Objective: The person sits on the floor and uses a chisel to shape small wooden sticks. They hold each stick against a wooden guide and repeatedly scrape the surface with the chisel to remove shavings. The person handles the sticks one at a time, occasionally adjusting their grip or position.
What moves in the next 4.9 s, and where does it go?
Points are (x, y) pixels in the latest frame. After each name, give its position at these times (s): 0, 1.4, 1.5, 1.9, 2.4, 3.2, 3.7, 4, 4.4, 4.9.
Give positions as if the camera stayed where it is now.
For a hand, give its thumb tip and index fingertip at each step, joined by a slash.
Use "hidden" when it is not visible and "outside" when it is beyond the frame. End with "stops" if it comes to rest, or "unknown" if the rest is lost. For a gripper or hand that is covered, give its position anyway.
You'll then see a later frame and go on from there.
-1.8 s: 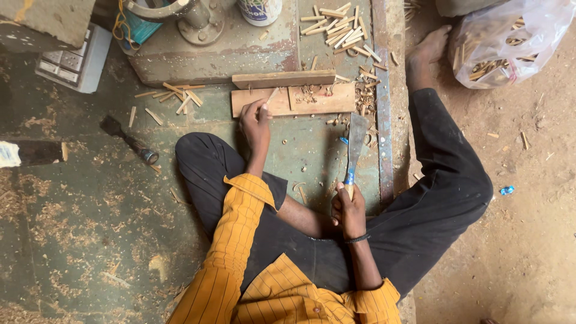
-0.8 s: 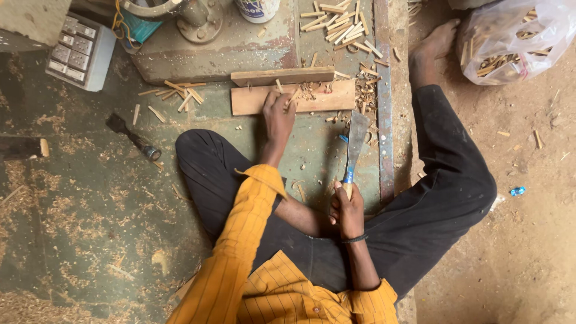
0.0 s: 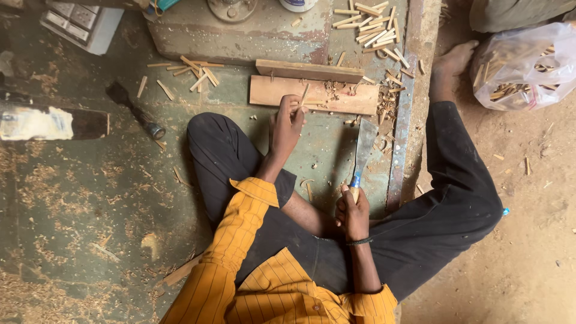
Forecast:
wide chisel with blue-banded wooden handle: (358, 169) (351, 168) (351, 167) (345, 165) (312, 140) (306, 127) (304, 136) (302, 130) (314, 153) (368, 181)
left hand: (302, 109)/(299, 100) (310, 102)/(306, 95) (308, 102)/(305, 96) (312, 108)/(301, 95) (305, 103)/(273, 80) (298, 100)/(257, 73) (296, 99)/(258, 73) (292, 102)/(257, 75) (306, 103)/(257, 77) (308, 100)/(305, 91)
right hand: (345, 187)/(346, 193) (337, 187)/(340, 190) (338, 187)/(341, 191) (336, 182)/(338, 188) (309, 151)/(312, 161) (302, 138)/(306, 152) (300, 143)/(305, 157) (300, 138)/(300, 151) (311, 165)/(307, 175) (362, 198)/(352, 205)

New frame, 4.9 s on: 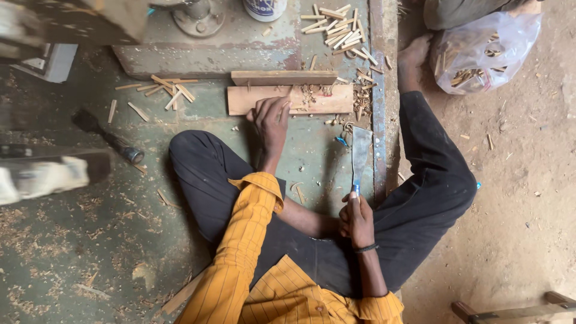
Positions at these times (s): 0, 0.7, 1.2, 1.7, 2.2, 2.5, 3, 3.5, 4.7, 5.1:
wide chisel with blue-banded wooden handle: (357, 176) (348, 173) (297, 148) (294, 141) (295, 140) (291, 136) (293, 134) (373, 179) (382, 163) (389, 161)
small wooden stick: (289, 94) (296, 95) (290, 90) (290, 90) (290, 90) (290, 90) (288, 92) (286, 93) (211, 100) hidden
left hand: (290, 106)/(286, 98) (294, 113)/(297, 104) (280, 106)/(258, 87) (281, 109)/(251, 87) (279, 108)/(251, 88) (277, 102)/(250, 85) (282, 114)/(251, 89) (283, 101)/(280, 94) (216, 101)/(207, 98) (266, 152)/(267, 136)
right hand: (354, 194)/(345, 202) (343, 187)/(339, 196) (297, 158)/(300, 171) (293, 149)/(299, 162) (294, 150)/(297, 166) (288, 146)/(293, 163) (290, 142)/(294, 157) (360, 192)/(359, 205) (361, 181)/(359, 184) (369, 174)/(365, 182)

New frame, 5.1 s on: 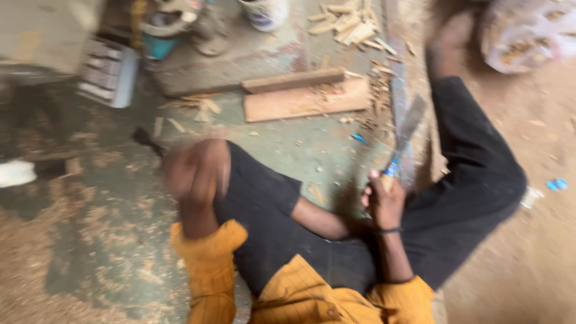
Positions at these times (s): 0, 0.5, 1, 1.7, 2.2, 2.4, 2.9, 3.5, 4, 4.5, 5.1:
wide chisel with blue-banded wooden handle: (396, 157) (404, 157) (418, 152) (429, 156) (418, 160) (405, 159) (393, 160) (398, 158) (392, 157) (381, 153) (346, 159)
small pale wooden stick: hidden hidden hidden hidden (367, 80) (344, 151) (354, 172) (354, 176) (299, 111) (303, 98) (302, 96)
right hand: (374, 173)/(372, 181) (384, 170)/(380, 175) (397, 168)/(393, 173) (409, 170)/(405, 174) (399, 173)/(394, 179) (382, 172)/(380, 179) (365, 175)/(367, 174) (368, 175)/(372, 177) (370, 172)/(368, 172) (360, 171)/(360, 172) (331, 178)/(335, 178)

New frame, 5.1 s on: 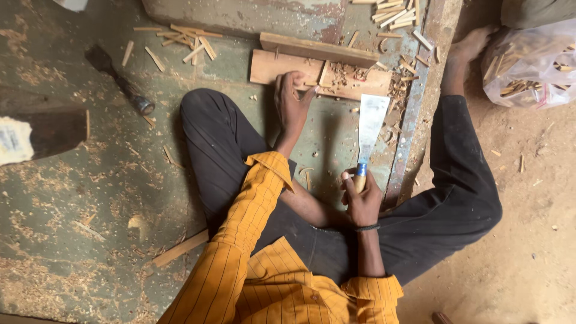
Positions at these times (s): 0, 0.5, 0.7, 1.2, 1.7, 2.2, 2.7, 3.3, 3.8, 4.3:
wide chisel with blue-banded wooden handle: (364, 157) (327, 147) (317, 143) (315, 137) (317, 131) (320, 114) (351, 155) (320, 119) (311, 110) (366, 175)
left hand: (316, 88)/(301, 75) (317, 89)/(281, 64) (290, 93)/(270, 59) (285, 92)/(264, 59) (306, 82)/(269, 58) (314, 88)/(271, 57) (323, 88)/(315, 67) (316, 81)/(281, 55) (315, 81)/(277, 55) (320, 86)/(318, 77)
right hand: (345, 173)/(346, 173) (321, 168)/(333, 150) (314, 162)/(328, 139) (314, 154)/(326, 133) (315, 147)/(328, 127) (317, 127)/(329, 111) (345, 173)/(342, 162) (317, 137)/(330, 113) (308, 124)/(322, 100) (357, 193)/(353, 179)

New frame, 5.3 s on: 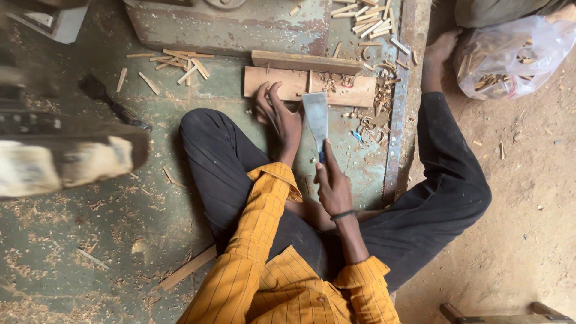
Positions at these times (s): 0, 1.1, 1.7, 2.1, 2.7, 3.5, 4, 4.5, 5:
wide chisel with blue-banded wooden handle: (320, 147) (332, 131) (351, 161) (336, 150) (314, 127) (388, 167) (415, 151) (413, 156) (406, 157)
small pale wooden stick: (311, 82) (311, 82) (311, 83) (310, 78) (310, 78) (325, 95) (367, 163) (370, 168) (349, 159)
left hand: (307, 99)/(278, 84) (304, 99)/(275, 84) (311, 100)/(313, 92) (312, 101)/(302, 82) (303, 95)/(274, 78) (319, 106)/(316, 97) (362, 166)/(366, 157) (371, 171)/(376, 162) (345, 156)/(347, 148)
right hand: (319, 165)/(330, 140) (325, 152)/(326, 139) (346, 179)/(346, 167) (333, 167)/(340, 149) (313, 141)/(325, 119) (363, 183)/(364, 183) (384, 169)/(392, 165) (386, 174)/(392, 167) (377, 175)/(383, 165)

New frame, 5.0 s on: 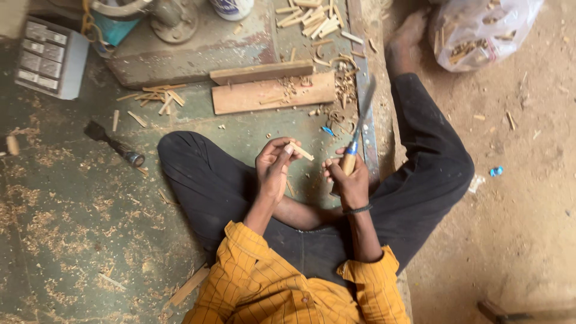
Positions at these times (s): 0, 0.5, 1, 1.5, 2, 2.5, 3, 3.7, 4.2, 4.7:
wide chisel with blue-banded wooden handle: (356, 140) (332, 141) (304, 143) (264, 127) (264, 123) (326, 161) (341, 132) (347, 139) (351, 140) (379, 138)
small pale wooden stick: (301, 151) (254, 94) (266, 87) (266, 88) (266, 88) (266, 89) (308, 142) (238, 121) hidden hidden
left hand: (289, 148)/(291, 140) (257, 113)/(254, 109) (262, 104)/(260, 98) (253, 97)/(224, 84) (253, 93)/(220, 84) (264, 101)/(256, 90) (287, 143)/(295, 134) (224, 134)/(223, 127) (229, 98)/(229, 84) (341, 18)/(346, 10)
right hand: (330, 162)/(336, 152) (323, 158)/(320, 157) (296, 160)/(297, 158) (266, 146)/(266, 119) (261, 142)/(266, 117) (312, 180)/(314, 181) (324, 150)/(325, 142) (328, 157)/(331, 152) (339, 153)/(335, 150) (363, 152)/(358, 146)

